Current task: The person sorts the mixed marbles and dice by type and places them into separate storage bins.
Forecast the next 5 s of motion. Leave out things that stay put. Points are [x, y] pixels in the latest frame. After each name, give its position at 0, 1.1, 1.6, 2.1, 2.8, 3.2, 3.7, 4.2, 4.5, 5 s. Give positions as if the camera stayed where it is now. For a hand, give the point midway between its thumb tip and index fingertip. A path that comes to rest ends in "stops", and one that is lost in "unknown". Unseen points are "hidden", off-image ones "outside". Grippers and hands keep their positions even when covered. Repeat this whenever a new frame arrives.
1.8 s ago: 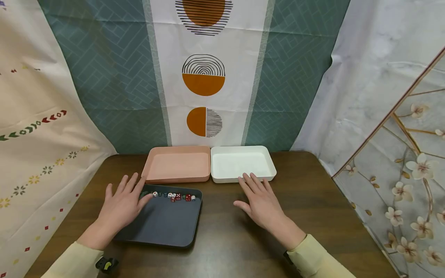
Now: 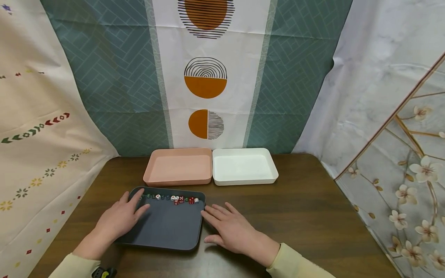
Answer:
dark gray tray: [163, 219] [183, 218] [196, 218] [208, 217] [219, 216] [222, 215] [224, 215] [229, 213] stops
left hand: [142, 199] [161, 205] [173, 209] [181, 208] [190, 206] [193, 206] [192, 196] [193, 190] [192, 187] [190, 186]
right hand: [201, 225] [222, 218] [234, 217] [244, 216] [254, 216] [257, 214] [252, 209] unknown

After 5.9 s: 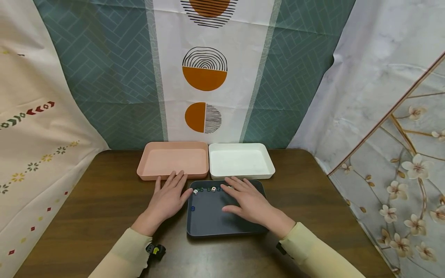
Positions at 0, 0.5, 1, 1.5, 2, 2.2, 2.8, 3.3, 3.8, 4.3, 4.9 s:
right hand: [220, 198] [211, 202] [200, 206] [196, 209] [194, 211] [193, 212] [191, 212] [189, 214] [190, 216] [190, 216] [198, 211]

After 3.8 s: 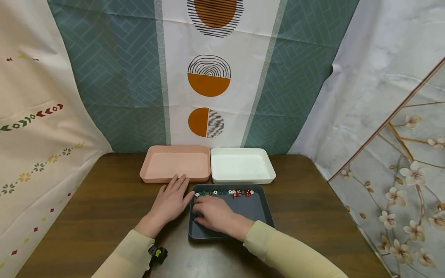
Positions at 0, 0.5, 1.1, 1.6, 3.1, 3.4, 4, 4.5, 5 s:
dark blue die: [195, 215] [196, 215] [203, 213] [220, 204] [240, 181] [240, 181] [240, 177] [236, 171] [233, 170]
right hand: [192, 219] [192, 218] [200, 214] [217, 206] [238, 184] [238, 185] [238, 178] [235, 173] [231, 171]

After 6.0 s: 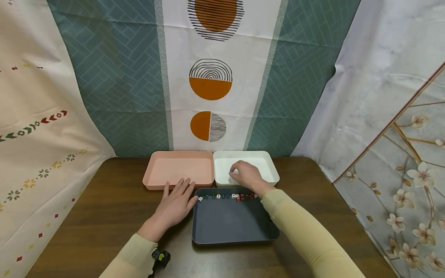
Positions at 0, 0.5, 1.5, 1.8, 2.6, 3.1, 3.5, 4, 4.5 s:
right hand: [228, 174] [227, 175] [226, 176] [227, 175] [227, 179] [227, 188] [227, 195] [226, 199] [226, 201]

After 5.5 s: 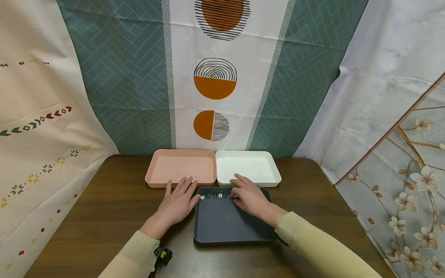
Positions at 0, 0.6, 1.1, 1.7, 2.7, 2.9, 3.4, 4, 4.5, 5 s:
translucent blue die: [232, 198] [232, 195] [231, 182] [228, 171] [223, 163] [223, 163] [221, 162] [219, 162] [218, 167] [217, 173]
right hand: [231, 200] [231, 196] [230, 184] [228, 173] [222, 164] [222, 163] [220, 163] [218, 163] [218, 163] [222, 168]

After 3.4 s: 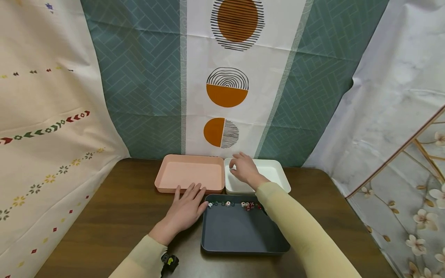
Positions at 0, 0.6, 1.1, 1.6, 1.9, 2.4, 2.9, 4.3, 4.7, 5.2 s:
translucent blue die: [231, 169] [229, 169] [228, 174] [228, 180] [228, 180] [228, 180] [228, 180] hidden hidden hidden
translucent teal die: [233, 204] [233, 204] [233, 204] [233, 204] [233, 204] [233, 204] [233, 204] [235, 205] [239, 201] [244, 190]
right hand: [229, 170] [226, 170] [227, 170] [231, 175] [233, 181] [237, 191] [235, 202] [236, 209] [239, 204] [242, 192]

